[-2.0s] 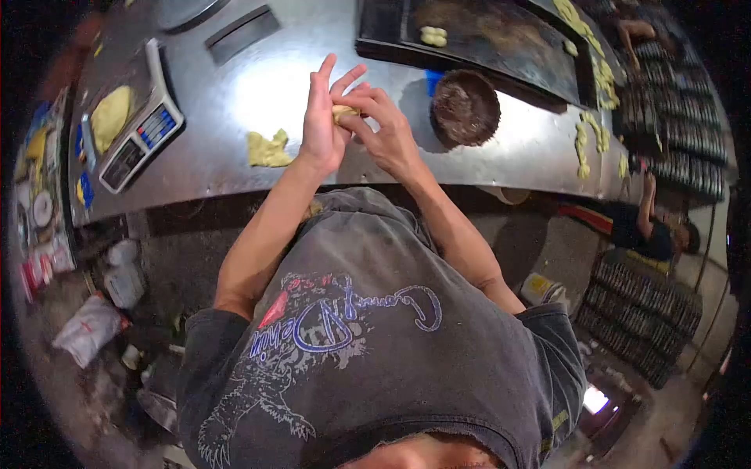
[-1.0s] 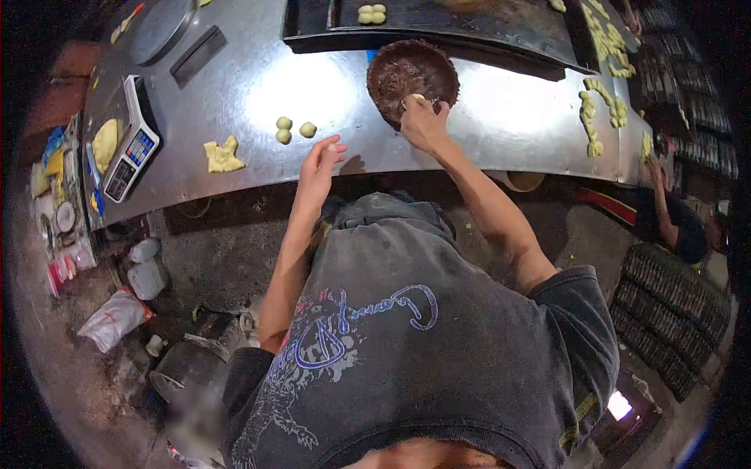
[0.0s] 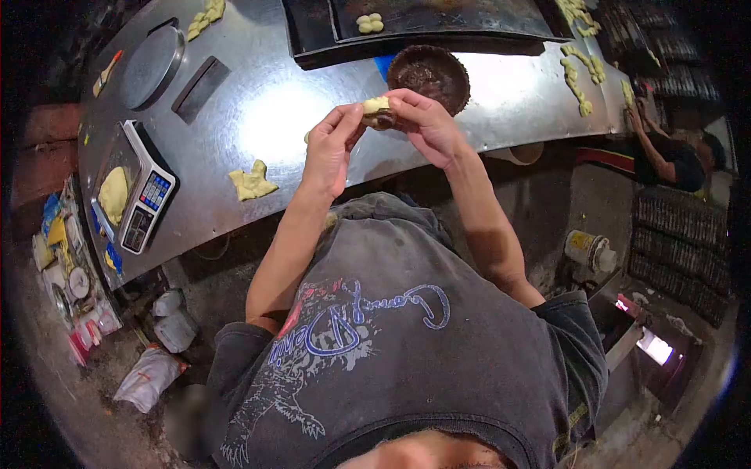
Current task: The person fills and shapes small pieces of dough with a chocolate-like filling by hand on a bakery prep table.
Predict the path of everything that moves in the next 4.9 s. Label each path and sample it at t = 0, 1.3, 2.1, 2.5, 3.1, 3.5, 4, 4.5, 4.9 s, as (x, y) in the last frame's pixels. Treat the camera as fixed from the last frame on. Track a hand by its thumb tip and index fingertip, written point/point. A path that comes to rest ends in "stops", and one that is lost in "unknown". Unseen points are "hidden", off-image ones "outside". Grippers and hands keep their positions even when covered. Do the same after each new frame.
small yellow dough ball: (377, 111) (390, 106) (350, 98) (344, 130) (329, 137) (330, 142) (322, 147) (355, 84) (423, 19)
cluster of yellow dough balls: (307, 137) (307, 137) (307, 137) (307, 137) (307, 137) (321, 141) (320, 143) (351, 82) (421, 16)
left hand: (354, 109)/(363, 105) (392, 88)/(348, 56) (330, 90)/(355, 88) (292, 106)/(366, 115) (305, 159)/(306, 155) (313, 154)/(308, 129) (322, 158)/(303, 129) (301, 201)/(289, 195) (327, 220)/(317, 213)
right hand: (394, 99)/(379, 96) (398, 124)/(402, 109) (350, 107)/(350, 90) (330, 112)/(338, 101) (322, 141)/(321, 131) (326, 148)/(318, 129) (320, 158)/(313, 134) (344, 90)/(342, 80) (414, 23)/(422, 5)

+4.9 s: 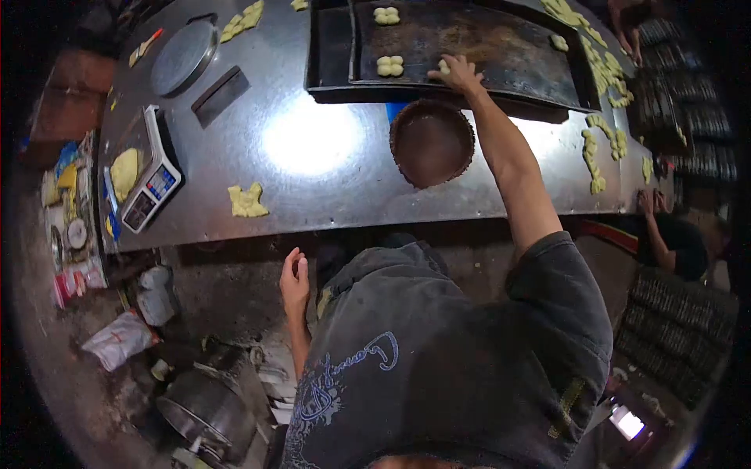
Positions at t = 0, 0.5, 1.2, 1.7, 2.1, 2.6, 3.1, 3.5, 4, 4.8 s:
small yellow dough ball: hidden hidden (323, 166) (324, 182) (394, 223) (422, 157) (356, 173) (340, 177) (356, 208) (320, 213)
left hand: (303, 258)/(297, 248) (255, 237)/(252, 228) (247, 211)/(247, 210) (286, 145)/(328, 127) (418, 228)/(414, 189) (356, 225)/(354, 214) (355, 196)/(359, 177) (337, 184)/(349, 169) (355, 192)/(354, 183) (320, 213)/(336, 191)
right hand: (433, 74)/(447, 54) (309, 142)/(306, 134) (328, 159)/(325, 158) (330, 187)/(331, 171) (398, 197)/(388, 193) (417, 167)/(417, 163) (379, 169)/(364, 155) (354, 183)/(355, 169) (362, 213)/(365, 203) (328, 204)/(332, 197)

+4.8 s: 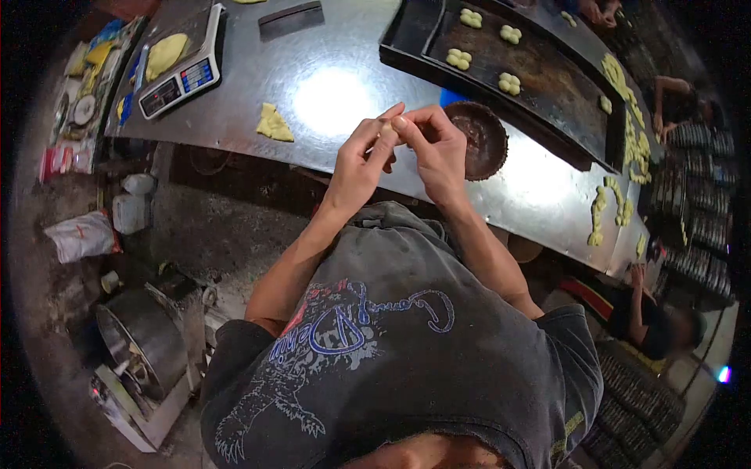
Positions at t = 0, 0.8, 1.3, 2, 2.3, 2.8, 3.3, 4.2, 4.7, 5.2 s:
small yellow dough ball: (390, 127) (338, 111) (347, 96) (319, 104) (319, 104) (322, 104) (354, 120) stops
small yellow dough ball: hidden hidden hidden hidden hidden (362, 144) (401, 133) (448, 148) (402, 112) (393, 105)
left hand: (390, 127)/(405, 120) (304, 88)/(360, 121) (246, 107)/(266, 108) (259, 125)/(265, 120) (260, 128)/(266, 119) (318, 115)/(320, 97) (358, 121)/(360, 107) (368, 143)/(374, 140) (397, 128)/(403, 118) (389, 115)/(400, 103)
right hand: (396, 125)/(399, 123) (347, 107)/(351, 92) (345, 105)/(354, 90) (281, 139)/(285, 122) (272, 137)/(275, 119) (369, 140)/(368, 140) (398, 142)/(406, 128) (448, 150)/(444, 152) (427, 115)/(413, 101) (418, 106)/(414, 106)

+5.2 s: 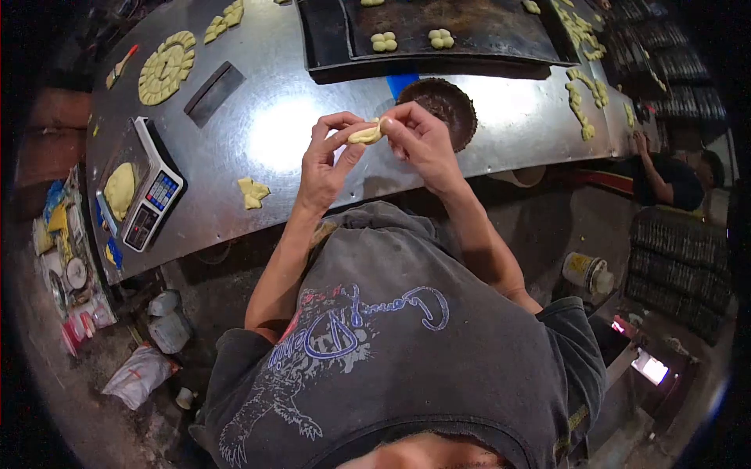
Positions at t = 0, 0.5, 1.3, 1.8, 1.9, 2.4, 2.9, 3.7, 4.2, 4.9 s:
small yellow dough ball: (325, 154) (325, 154) hidden hidden hidden (320, 152) (319, 137) stops
small yellow dough ball: (365, 135) (383, 132) (337, 166) (323, 158) (312, 157) (324, 160) (322, 148) stops
small yellow dough ball: hidden hidden hidden hidden hidden hidden hidden (274, 166) (416, 164) (425, 124)
left hand: (366, 146)/(369, 129) (374, 101)/(391, 110) (314, 152)/(343, 146) (276, 150)/(334, 143) (270, 152)/(315, 143) (222, 186)/(237, 177) (225, 213)/(225, 204) (244, 136)/(270, 117) (446, 170)/(437, 131) (379, 131)/(407, 138)
right hand: (386, 123)/(382, 123) (387, 156)/(389, 136) (347, 176)/(343, 164) (321, 140)/(320, 132) (310, 166)/(300, 149) (318, 165)/(313, 148) (268, 184)/(259, 173) (277, 182)/(268, 163) (418, 147)/(413, 146) (430, 105)/(421, 112)

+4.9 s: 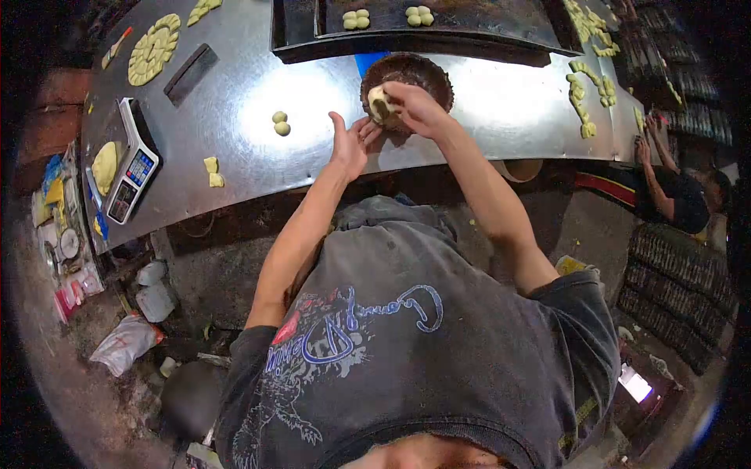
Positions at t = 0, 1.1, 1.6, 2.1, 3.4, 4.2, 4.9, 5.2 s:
small yellow dough ball: (379, 103) (255, 131) (330, 110) (323, 118) (298, 124) stops
small yellow dough ball: hidden hidden hidden hidden (202, 171) (208, 133) (395, 121) (384, 114)
left hand: (330, 111)/(368, 119) (228, 131)/(234, 132) (293, 122)/(310, 100) (288, 100)/(330, 110) (220, 190)/(202, 181) (169, 123)/(199, 90) (383, 138)/(360, 101) (339, 112)/(355, 122)
right hand: (386, 82)/(378, 90) (230, 141)/(233, 133) (298, 106)/(310, 101) (319, 128)/(319, 117) (205, 173)/(198, 168) (207, 144)/(211, 127) (401, 109)/(394, 111) (383, 121)/(386, 116)

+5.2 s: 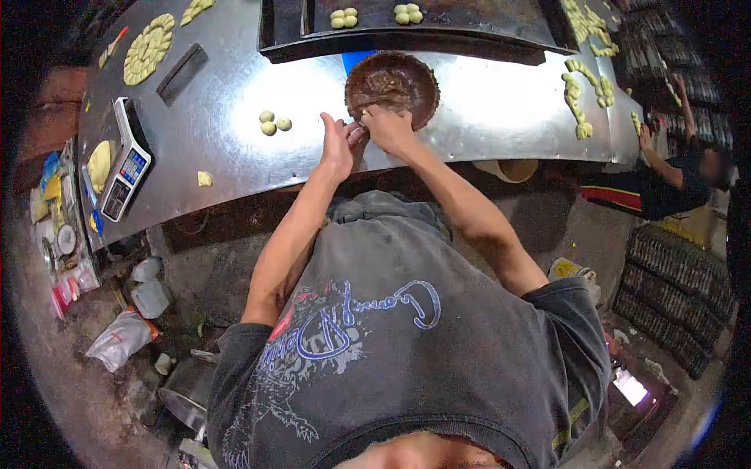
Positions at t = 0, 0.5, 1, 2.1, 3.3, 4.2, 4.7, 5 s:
flat piece of yellow dough: (204, 178) (204, 178) (204, 178) (204, 178) (204, 178) (195, 186) (189, 190) (187, 184)
small yellow dough ball: (266, 117) (266, 117) (266, 117) (266, 117) (268, 116) (278, 119) outside (459, 10)
small yellow dough ball: (269, 128) (269, 128) (269, 128) (269, 128) (269, 128) (276, 123) outside (460, 15)
small yellow dough ball: (284, 124) (284, 124) (284, 124) (284, 124) (283, 123) (282, 123) outside (466, 16)
small yellow dough ball: (367, 114) (314, 95) (245, 118) (292, 101) (273, 113) (278, 115) outside (462, 7)
left hand: (321, 112)/(339, 122) (313, 118)/(319, 110) (231, 119)/(244, 115) (291, 99)/(302, 82) (261, 132)/(253, 106) (217, 169)/(201, 161) (179, 182)/(177, 185) (173, 178)/(178, 176)
right hand: (366, 121)/(370, 116) (341, 83)/(318, 84) (256, 103)/(256, 106) (294, 95)/(300, 89) (279, 128)/(277, 108) (264, 129)/(267, 124) outside (442, 9)/outside

